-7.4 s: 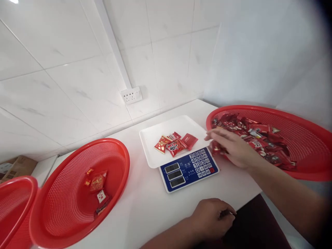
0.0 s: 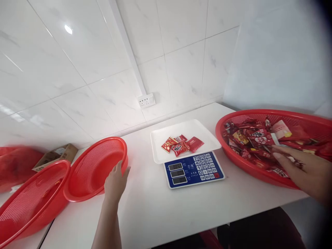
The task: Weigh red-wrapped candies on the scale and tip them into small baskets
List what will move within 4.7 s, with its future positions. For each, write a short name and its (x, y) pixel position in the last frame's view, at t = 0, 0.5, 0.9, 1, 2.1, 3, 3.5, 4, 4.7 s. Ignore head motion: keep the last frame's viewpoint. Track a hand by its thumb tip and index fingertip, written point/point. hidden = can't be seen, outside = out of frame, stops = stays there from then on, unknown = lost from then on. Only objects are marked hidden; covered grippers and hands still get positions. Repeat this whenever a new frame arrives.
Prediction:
red and gold snack packet: (169, 145) (169, 145) (172, 143) (172, 144) (111, 166) stops
plain red square packet: (195, 144) (195, 144) (195, 144) (195, 144) (195, 139) (151, 148) (129, 153) stops
small red plastic basket: (96, 169) (113, 158) stops
left hand: (126, 165)/(121, 160) (163, 150)/(163, 141) (181, 140)/(179, 136) (182, 140)/(178, 138) (200, 143)/(189, 139) (148, 135)/(144, 129) (185, 159)/(187, 158) (163, 149)/(167, 149) (166, 149)/(169, 149)

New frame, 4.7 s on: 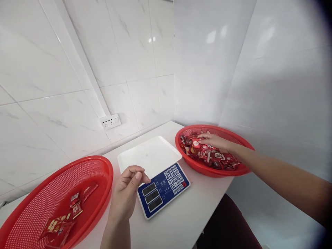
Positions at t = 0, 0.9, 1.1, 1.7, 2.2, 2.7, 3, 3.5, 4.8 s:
small red candy with white circle: (196, 143) (150, 165) (142, 164) (127, 171) stops
handful of red candy packets: (206, 150) (163, 166) (160, 164) (163, 160) (207, 148) hidden hidden hidden hidden
red packet with yellow picture: (193, 149) (193, 149) (193, 149) (193, 149) (193, 149) (193, 149) (189, 149) (183, 147) (156, 156)
yellow and blue candy: hidden hidden hidden hidden hidden hidden hidden (177, 142) (155, 171)
pale pink and orange packet: hidden hidden hidden hidden hidden hidden hidden (178, 147) (162, 175)
left hand: (139, 172)/(142, 171) (155, 168)/(151, 158) (145, 166)/(145, 161) (155, 167)/(146, 155) (150, 165)/(139, 153) (147, 164)/(137, 152) (149, 166)/(138, 152) (157, 171)/(156, 163) (157, 176)/(159, 167)
right hand: (197, 141)/(195, 139) (152, 159)/(153, 160) (151, 155)/(151, 155) (157, 149)/(155, 146) (207, 152)/(200, 143) (205, 152)/(199, 144) (192, 158)/(182, 150) (181, 140)/(181, 140) (171, 171)/(165, 163)

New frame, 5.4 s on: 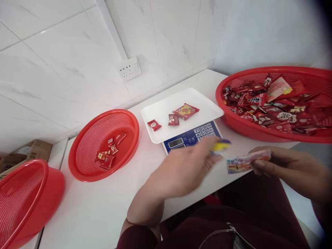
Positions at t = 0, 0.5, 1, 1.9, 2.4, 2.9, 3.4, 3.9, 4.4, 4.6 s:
small red plastic basket: (104, 145) (104, 145) (104, 145) (104, 145) (104, 145) (104, 145) (104, 145) (105, 144) (86, 136) (81, 139)
yellow and blue candy: (220, 145) (167, 123) (165, 127) stops
pale pink and orange packet: (248, 161) (233, 152) (201, 129) (188, 126) stops
left hand: (217, 157)/(225, 138) (167, 126)/(165, 115) (159, 121)/(157, 114) (157, 122)/(154, 115) (166, 123)/(166, 118) (150, 112)/(148, 105) (167, 128)/(169, 127) (131, 158)/(124, 151) (96, 156)/(82, 150) (75, 169)/(51, 171)
right hand: (251, 162)/(245, 161) (235, 152)/(233, 155) (213, 132)/(202, 127) (216, 154)/(210, 151) (211, 164)/(205, 163) (210, 165)/(204, 164) (211, 166)/(204, 165) stops

